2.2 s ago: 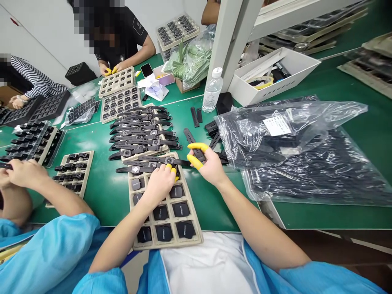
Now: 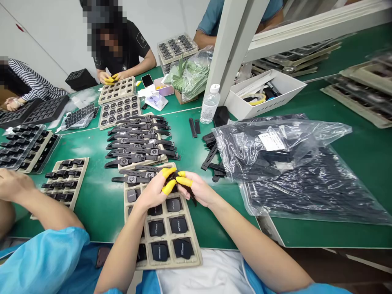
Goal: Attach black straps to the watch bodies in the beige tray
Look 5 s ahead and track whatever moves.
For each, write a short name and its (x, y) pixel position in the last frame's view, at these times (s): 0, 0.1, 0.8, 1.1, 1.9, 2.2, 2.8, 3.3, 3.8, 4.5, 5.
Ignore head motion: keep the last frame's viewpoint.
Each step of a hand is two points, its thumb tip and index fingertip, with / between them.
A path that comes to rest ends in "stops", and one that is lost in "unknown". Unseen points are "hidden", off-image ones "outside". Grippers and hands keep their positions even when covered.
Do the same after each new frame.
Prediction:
black watch body: (172, 177) (167, 176) (138, 167) (133, 165) (173, 176) (174, 177) (175, 179) (174, 176) (164, 177) (169, 187) (169, 187)
black buckle strap: (187, 189) (186, 184) (159, 174) (155, 174) hidden hidden hidden (182, 198) (178, 178) (186, 190) (186, 190)
black perforated strap: hidden hidden hidden hidden (183, 184) (184, 185) (185, 186) (185, 181) (148, 175) (151, 182) (151, 182)
left hand: (172, 181)/(177, 171) (172, 179)/(173, 171) (146, 164)/(138, 164) (142, 161)/(137, 161) (171, 180)/(180, 169) (172, 180)/(181, 169) (176, 184)/(181, 172) (176, 184)/(179, 167) (140, 180)/(147, 180) (151, 190)/(150, 191) (153, 199)/(152, 198)
right hand: (175, 178)/(177, 182) (176, 176)/(178, 181) (172, 182)/(177, 190) (176, 178)/(182, 180) (176, 182)/(179, 183) (177, 179)/(180, 181) (175, 181)/(178, 183) (178, 175)/(181, 180) (182, 182)/(185, 188) (211, 165)/(203, 157) (207, 164)/(202, 161)

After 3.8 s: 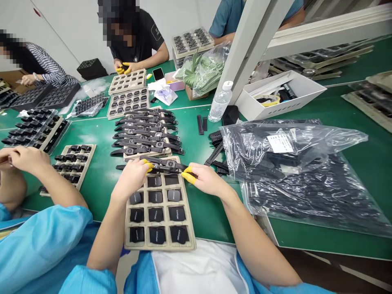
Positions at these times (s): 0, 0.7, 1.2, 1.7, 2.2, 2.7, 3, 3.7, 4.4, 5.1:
black watch body: (167, 169) (171, 181) stops
black watch body: (155, 180) (155, 180) (155, 183) (156, 171) (178, 161) (179, 164) (175, 162) (176, 163) (180, 165) (183, 165)
black buckle strap: (181, 171) (187, 185) stops
black buckle strap: hidden (211, 160) (206, 160) (208, 162) (189, 178) (189, 176) (188, 174) (190, 173) (189, 178) (193, 178)
left hand: (144, 169)/(151, 170) (154, 180)/(152, 181) (154, 189)/(154, 187) (156, 176)/(156, 175) (177, 167)/(185, 158) (177, 167)/(188, 160) (176, 166)/(185, 159) (177, 167)/(185, 159) (174, 171)/(188, 161) (178, 171)/(190, 162)
right hand: (185, 175)/(187, 181) (215, 162)/(207, 154) (211, 161)/(206, 157) (203, 157)/(207, 156) (181, 169)/(182, 172) (183, 167)/(185, 171) (184, 167)/(186, 173) (188, 163)/(186, 170) (181, 171)/(183, 176) (183, 171)/(185, 174)

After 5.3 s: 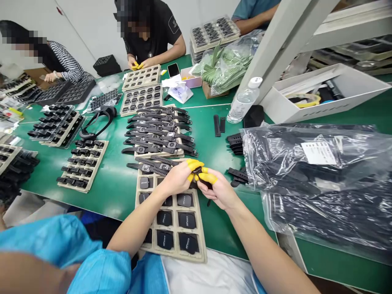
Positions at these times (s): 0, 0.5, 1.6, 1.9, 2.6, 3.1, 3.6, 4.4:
black watch body: (197, 170) (198, 171) (167, 154) (182, 161) (161, 156) (157, 152) (196, 174) (198, 172)
black buckle strap: (207, 183) (208, 183) (187, 169) (196, 174) (184, 166) (175, 158) hidden hidden
black perforated strap: hidden hidden hidden hidden hidden (219, 166) (205, 184) (207, 180)
left hand: (191, 174)/(204, 166) (197, 177)/(205, 167) (177, 154)/(175, 151) (191, 161)/(187, 157) (168, 152)/(164, 148) (164, 147)/(160, 146) (191, 174)/(204, 165) (198, 175)/(204, 165)
right hand: (198, 173)/(199, 177) (198, 174)/(203, 178) (195, 174)/(203, 187) (200, 169)/(205, 174) (196, 174)/(199, 174) (208, 168)/(213, 167) (197, 177)/(201, 186) (200, 172)/(209, 186)

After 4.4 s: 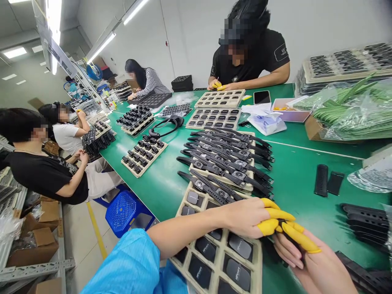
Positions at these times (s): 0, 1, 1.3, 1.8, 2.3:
black watch body: (277, 220) (272, 222) (275, 220) (249, 199) (216, 208)
black buckle strap: hidden hidden (271, 247) (269, 215) (235, 225)
black perforated strap: (291, 238) (288, 241) (289, 234) (237, 210) (201, 194)
left hand: (276, 225)/(289, 217) (272, 229)/(282, 223) (274, 224)/(287, 210) (253, 207)/(262, 198) (200, 192)/(204, 196)
right hand: (284, 223)/(290, 248) (280, 220)/(287, 246) (279, 230)/(284, 244) (279, 230)/(280, 236) (241, 227)/(236, 223)

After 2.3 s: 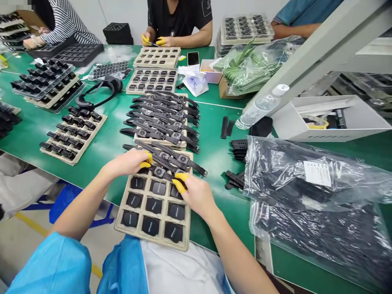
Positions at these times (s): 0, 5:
left hand: (145, 163)/(148, 165) (200, 178)/(202, 170)
right hand: (177, 181)/(174, 178) (202, 171)/(204, 189)

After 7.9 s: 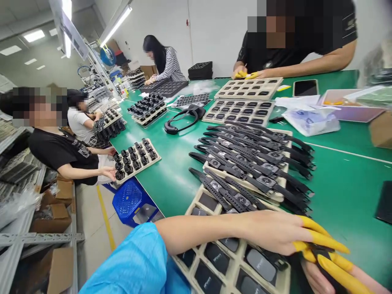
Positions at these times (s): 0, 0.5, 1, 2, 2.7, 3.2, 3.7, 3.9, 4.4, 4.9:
black watch body: (317, 248) (316, 241) (317, 243) (310, 240) (266, 203) (211, 202) (209, 197) (207, 194) (213, 195) (213, 195)
black buckle strap: hidden hidden hidden hidden hidden (316, 276) (316, 276) (296, 256) (300, 261) (300, 261)
black buckle strap: (295, 260) (295, 273) hidden hidden (295, 229) (227, 219) (225, 216) (220, 212) (228, 210) (228, 210)
black perforated strap: (351, 278) (336, 267) (351, 276) (345, 277) (236, 212) (200, 190) (200, 184) (199, 183) stops
left hand: (296, 238)/(329, 244) (307, 243)/(337, 243) (321, 252)/(346, 248) (307, 246)/(326, 245) (271, 205)/(284, 200) (205, 191)/(204, 194) (202, 183)/(199, 184) (202, 180)/(197, 177) (247, 252)/(252, 247) (257, 252)/(254, 248)

